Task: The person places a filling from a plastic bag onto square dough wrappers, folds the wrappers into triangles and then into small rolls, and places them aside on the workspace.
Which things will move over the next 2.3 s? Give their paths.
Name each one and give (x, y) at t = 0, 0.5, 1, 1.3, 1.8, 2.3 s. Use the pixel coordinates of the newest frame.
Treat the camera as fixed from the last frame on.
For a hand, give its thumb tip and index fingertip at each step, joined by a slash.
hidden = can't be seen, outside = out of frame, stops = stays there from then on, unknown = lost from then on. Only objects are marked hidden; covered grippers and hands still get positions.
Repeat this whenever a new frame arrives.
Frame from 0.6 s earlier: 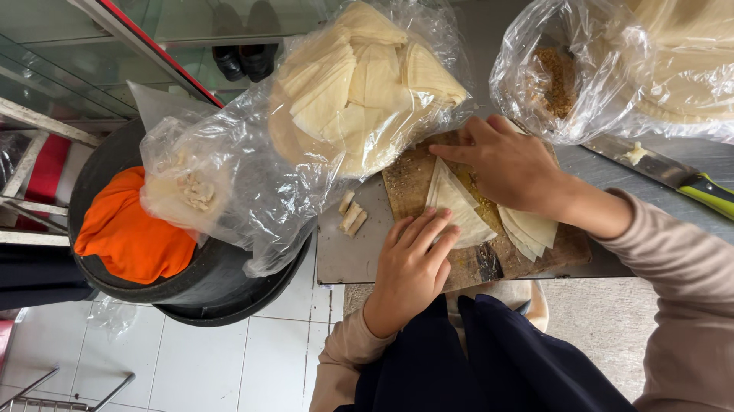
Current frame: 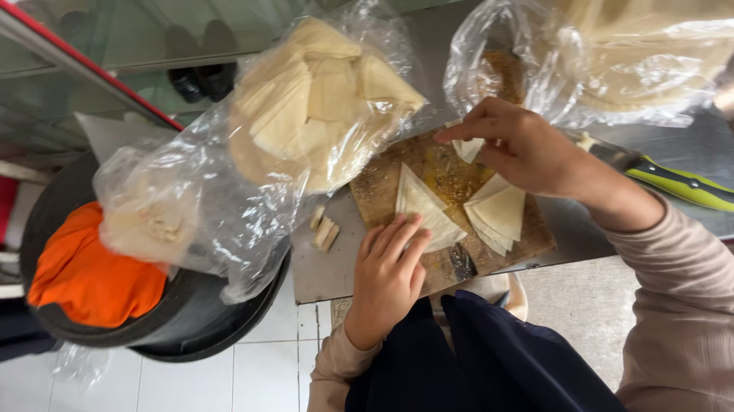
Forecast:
knife with green and black handle: (633, 165) (633, 165) (633, 165) (682, 175) (682, 180) (693, 180)
right hand: (485, 149)/(444, 140) (631, 150)/(590, 139) (620, 170)/(592, 147) (619, 167)/(593, 142) (614, 172)/(583, 163) (613, 172)/(594, 163)

